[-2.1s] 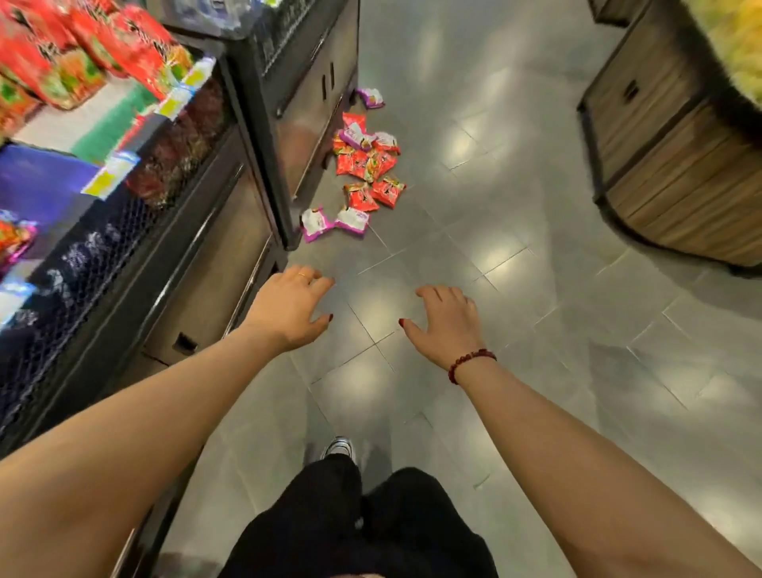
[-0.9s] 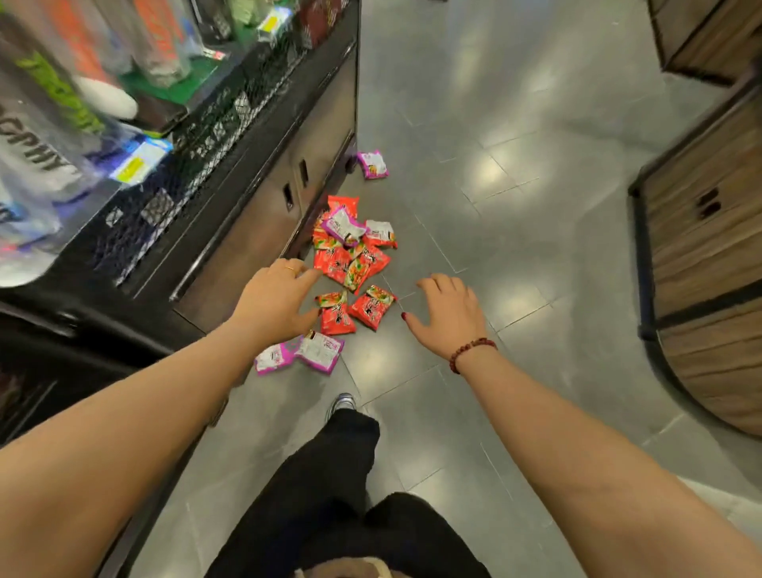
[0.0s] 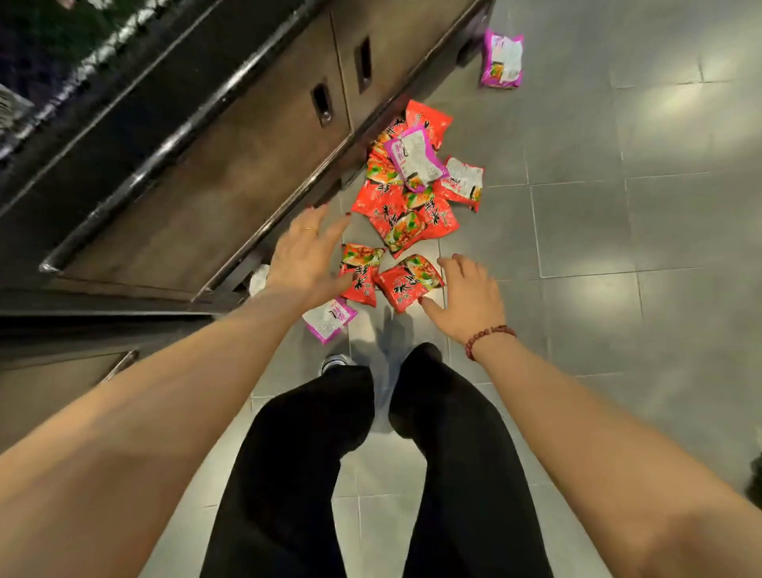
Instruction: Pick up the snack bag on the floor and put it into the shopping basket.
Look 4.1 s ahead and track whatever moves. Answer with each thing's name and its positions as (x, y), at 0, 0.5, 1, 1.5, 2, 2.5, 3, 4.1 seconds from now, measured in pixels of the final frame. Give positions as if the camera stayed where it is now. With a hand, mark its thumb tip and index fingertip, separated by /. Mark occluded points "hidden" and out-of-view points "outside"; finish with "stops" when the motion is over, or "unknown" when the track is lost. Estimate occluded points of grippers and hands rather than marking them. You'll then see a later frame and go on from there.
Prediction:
red snack bag: (360, 273) (361, 269) (361, 268) (357, 259) (311, 288) (184, 513) outside hidden
red snack bag: (408, 281) (403, 280) (404, 283) (396, 274) (386, 287) (336, 364) outside outside
left hand: (351, 273)/(345, 214) (374, 292)/(358, 259) (369, 283)/(353, 254) (358, 275)/(349, 245) (316, 312)/(290, 268) (224, 568)/(111, 549) outside unknown
right hand: (425, 295)/(441, 262) (395, 294)/(411, 267) (392, 293)/(408, 257) (387, 279)/(396, 252) (378, 299)/(384, 251) (329, 437)/(304, 350) outside unknown

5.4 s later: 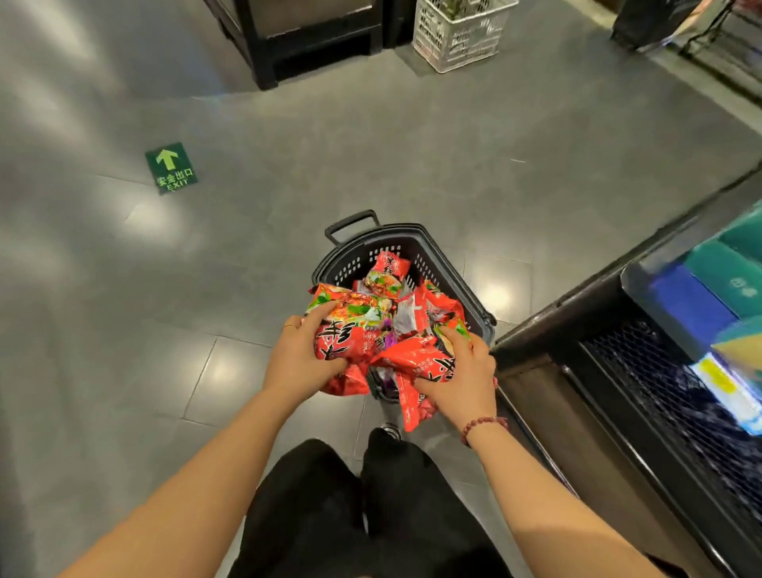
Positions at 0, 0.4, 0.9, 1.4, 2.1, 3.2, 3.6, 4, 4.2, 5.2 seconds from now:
red snack bag: (350, 334) (367, 262) (379, 264) (395, 293) (421, 336) hidden hidden hidden hidden hidden
red snack bag: (423, 364) (408, 320) (395, 319) (400, 333) hidden hidden hidden hidden hidden hidden
left hand: (347, 360)/(334, 298) (355, 293)/(367, 247) (362, 282)/(390, 256) (368, 309)/(393, 291) (469, 467)/(506, 468) outside outside unknown
right hand: (415, 376)/(442, 324) (396, 326)/(435, 297) (387, 315)/(426, 312) (388, 341)/(422, 333) (484, 532)/(521, 541) outside unknown

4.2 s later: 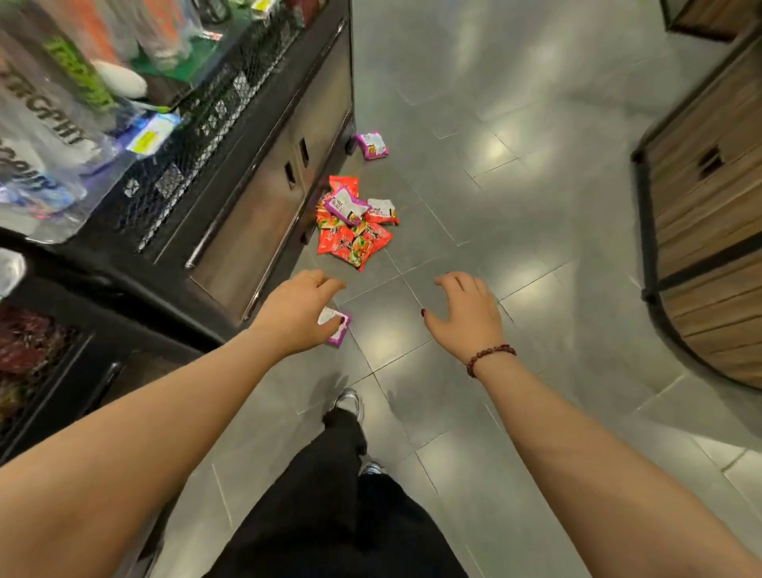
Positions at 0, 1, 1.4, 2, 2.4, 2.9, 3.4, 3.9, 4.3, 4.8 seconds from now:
purple and white snack bag: (346, 206) (346, 206) (346, 206) (346, 206) (346, 205) (345, 208) (343, 197) (340, 198) (381, 218) (508, 350)
red snack bag with white label: (380, 211) (380, 211) (380, 211) (380, 211) (376, 212) (375, 215) (376, 196) (375, 168) (380, 165) (427, 264)
left hand: (343, 316)/(345, 280) (401, 116)/(390, 102) (372, 114)/(353, 100) (364, 185)/(339, 179) (360, 213)/(338, 200) (360, 217)/(342, 205) (358, 202)/(341, 196) (365, 194)/(341, 196) (407, 198)/(384, 221) (522, 315)/(521, 356)
right hand: (426, 309)/(436, 284) (467, 96)/(464, 83) (423, 98)/(416, 89) (386, 181)/(375, 169) (386, 215)/(370, 199) (382, 221)/(368, 202) (384, 200)/(369, 185) (390, 170)/(360, 154) (402, 164)/(359, 150) (465, 266)/(393, 253)

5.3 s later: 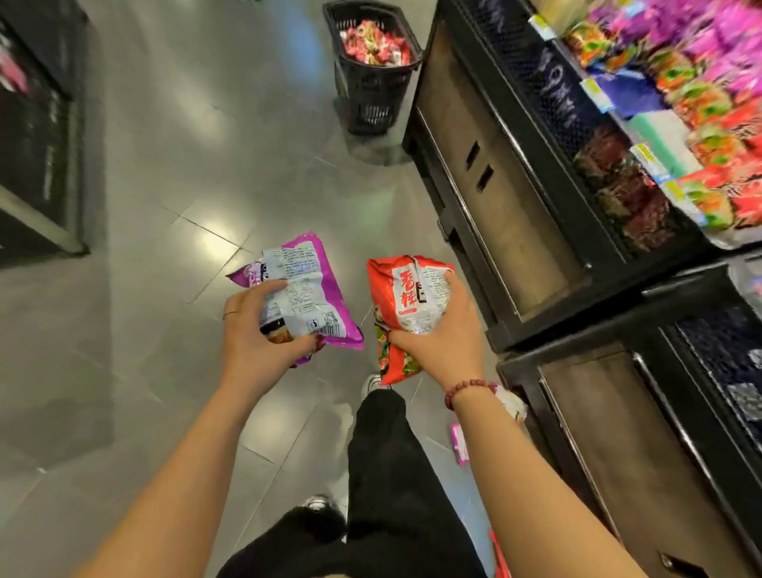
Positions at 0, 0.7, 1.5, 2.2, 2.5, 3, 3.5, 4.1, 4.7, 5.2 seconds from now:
purple and white snack bag: (298, 294) (342, 83) outside outside outside outside (373, 8) (370, 6) (370, 6) hidden
red snack bag with white label: (411, 304) (428, 120) outside outside outside outside (392, 29) (388, 30) (388, 30) hidden
left hand: (314, 337)/(288, 283) (350, 129)/(331, 83) outside outside outside outside (362, 12)/(371, 9) outside outside (316, 17)/(332, 31)
right hand: (383, 328)/(443, 273) (412, 132)/(449, 99) outside outside outside outside (378, 24)/(404, 33) outside outside/(361, 5) (278, 36)/(285, 49)

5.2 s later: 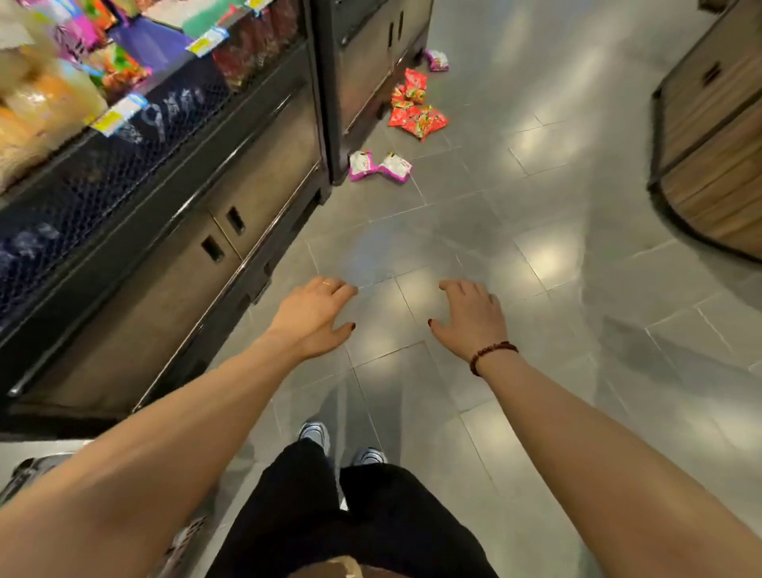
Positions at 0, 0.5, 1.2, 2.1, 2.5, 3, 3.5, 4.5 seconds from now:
left hand: (354, 322)/(354, 287) (402, 184)/(407, 159) (444, 62)/(445, 50) outside outside outside outside (426, 90)/(410, 77)
right hand: (430, 315)/(441, 281) (466, 199)/(477, 177) (501, 79)/(509, 67) outside outside outside outside (437, 72)/(427, 63)

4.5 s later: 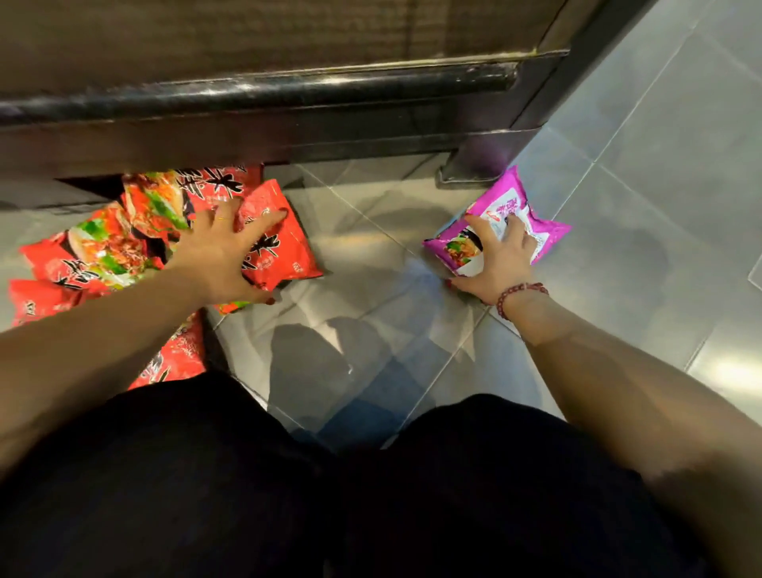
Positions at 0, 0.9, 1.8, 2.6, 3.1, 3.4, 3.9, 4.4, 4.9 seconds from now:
red snack bag: (269, 244) outside hidden hidden hidden hidden hidden hidden hidden
purple and white snack bag: (497, 232) (395, 247) hidden hidden hidden hidden hidden hidden hidden
left hand: (274, 297)/(281, 204) outside unknown
right hand: (446, 275)/(468, 216) (349, 436)/(298, 260) unknown

